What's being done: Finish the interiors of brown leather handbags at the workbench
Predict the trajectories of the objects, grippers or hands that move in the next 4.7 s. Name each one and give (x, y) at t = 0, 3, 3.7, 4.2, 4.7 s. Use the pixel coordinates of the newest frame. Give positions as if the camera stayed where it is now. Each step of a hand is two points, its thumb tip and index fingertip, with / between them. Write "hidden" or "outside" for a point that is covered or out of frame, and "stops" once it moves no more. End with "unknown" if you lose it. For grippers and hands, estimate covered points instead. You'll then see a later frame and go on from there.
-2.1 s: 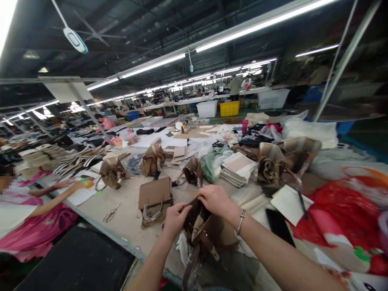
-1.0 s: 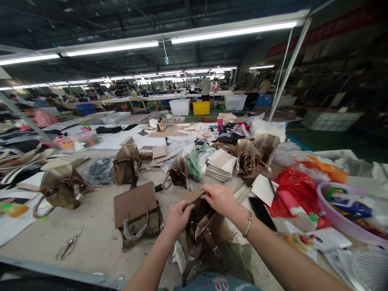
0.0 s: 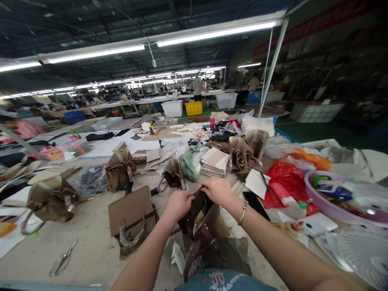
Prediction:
brown leather handbag: (201, 221) hidden hidden (203, 230) (204, 230)

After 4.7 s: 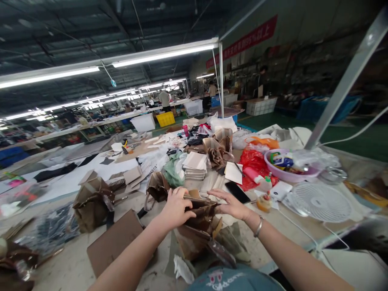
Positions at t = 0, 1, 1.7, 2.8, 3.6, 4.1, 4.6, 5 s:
left hand: (196, 214)/(192, 209) (185, 215)/(189, 215) (186, 214)/(192, 211) (187, 216)/(192, 212) (188, 214)/(189, 218) (187, 213)/(187, 211) (186, 213)/(187, 215) (185, 207)/(185, 210)
right hand: (216, 208)/(208, 193) (198, 207)/(195, 208) (199, 211)/(192, 205) (197, 210)/(194, 211) (195, 213)/(191, 212) (193, 208)/(192, 213) (193, 212)/(190, 196) (193, 208)/(192, 206)

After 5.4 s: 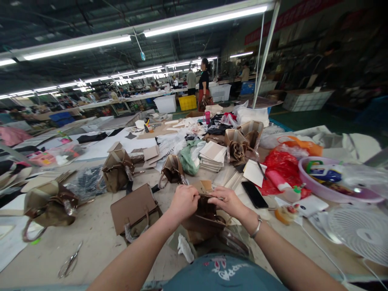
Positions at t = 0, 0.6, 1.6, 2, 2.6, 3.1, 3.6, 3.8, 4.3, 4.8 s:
brown leather handbag: (204, 220) (201, 220) (195, 218) (194, 220) (194, 219) (191, 215) (193, 213) stops
left hand: (198, 197)/(197, 199) (197, 197)/(197, 200) (190, 191)/(188, 193) (188, 191)/(187, 192) (186, 191)/(187, 193) (170, 200)/(176, 182) (185, 195)/(188, 183) (183, 192)/(183, 190) (183, 186)/(182, 187) (183, 191)/(181, 179)
right hand: (209, 201)/(207, 198) (203, 199)/(203, 194) (202, 194)/(205, 197) (198, 193)/(199, 190) (193, 194)/(193, 190) (193, 190)/(199, 193) (195, 189)/(199, 193) (195, 188)/(198, 193) (194, 190)/(199, 194) (188, 187)/(192, 188)

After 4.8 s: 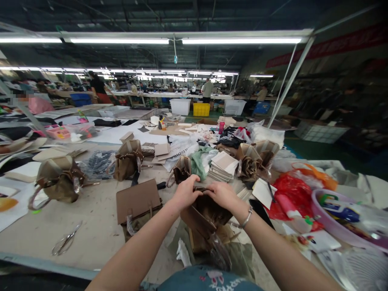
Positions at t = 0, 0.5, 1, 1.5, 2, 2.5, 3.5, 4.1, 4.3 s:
brown leather handbag: (206, 217) (211, 221) (213, 221) (213, 221) (211, 219) (213, 218) stops
left hand: (201, 194)/(199, 182) (200, 197)/(203, 190) (204, 193)/(204, 190) (203, 192)/(204, 189) (195, 193)/(198, 190) (200, 188)/(201, 188) (201, 192)/(204, 181) (199, 188)/(203, 186) (198, 188)/(202, 185)
right hand: (206, 192)/(208, 194) (212, 194)/(214, 198) (213, 193)/(215, 197) (208, 194)/(209, 194) (207, 191)/(210, 194) (209, 191)/(210, 192) (209, 188)/(209, 190) (210, 189)/(207, 185) (211, 190)/(203, 185)

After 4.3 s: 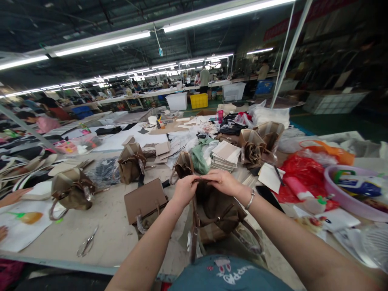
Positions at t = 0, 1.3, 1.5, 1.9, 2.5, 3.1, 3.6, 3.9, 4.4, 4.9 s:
brown leather handbag: (216, 212) (214, 211) (215, 212) (216, 211) (217, 209) (218, 208) (218, 207) (219, 207) (218, 207) (221, 205)
left hand: (196, 183)/(200, 179) (197, 182)/(202, 180) (199, 182)/(202, 179) (203, 181)/(204, 175) (203, 181)/(204, 175) (206, 180)/(206, 177) (204, 177)/(206, 177) (203, 177)/(206, 177) (206, 176)/(207, 175) (209, 173)/(211, 173)
right hand: (210, 183)/(201, 179) (210, 186)/(202, 182) (210, 184)/(204, 183) (209, 178)/(208, 180) (211, 179)/(206, 182) (211, 178)/(209, 180) (210, 180)/(209, 169) (209, 179)/(208, 178) (210, 176)/(210, 179) (213, 177)/(211, 172)

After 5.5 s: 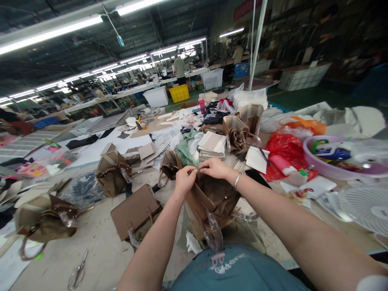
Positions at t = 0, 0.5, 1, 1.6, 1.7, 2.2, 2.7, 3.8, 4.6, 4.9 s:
brown leather handbag: (212, 204) (210, 203) (208, 205) (208, 208) (208, 208) (209, 205) (207, 204) (205, 206) (201, 206) (201, 207)
left hand: (195, 171)/(197, 171) (195, 172)/(197, 170) (189, 175)/(190, 168) (189, 181)/(193, 180) (189, 181)/(193, 181) (190, 179)/(194, 179) (192, 176)/(193, 181) (191, 176)/(190, 179) (186, 179)/(186, 183) (188, 180)/(186, 184)
right hand: (201, 171)/(198, 172) (201, 170)/(199, 171) (201, 179)/(195, 169) (198, 179)/(193, 176) (198, 179)/(193, 177) (199, 176)/(196, 177) (200, 177)/(197, 179) (198, 185)/(196, 188) (193, 182)/(192, 182) (193, 181)/(191, 183)

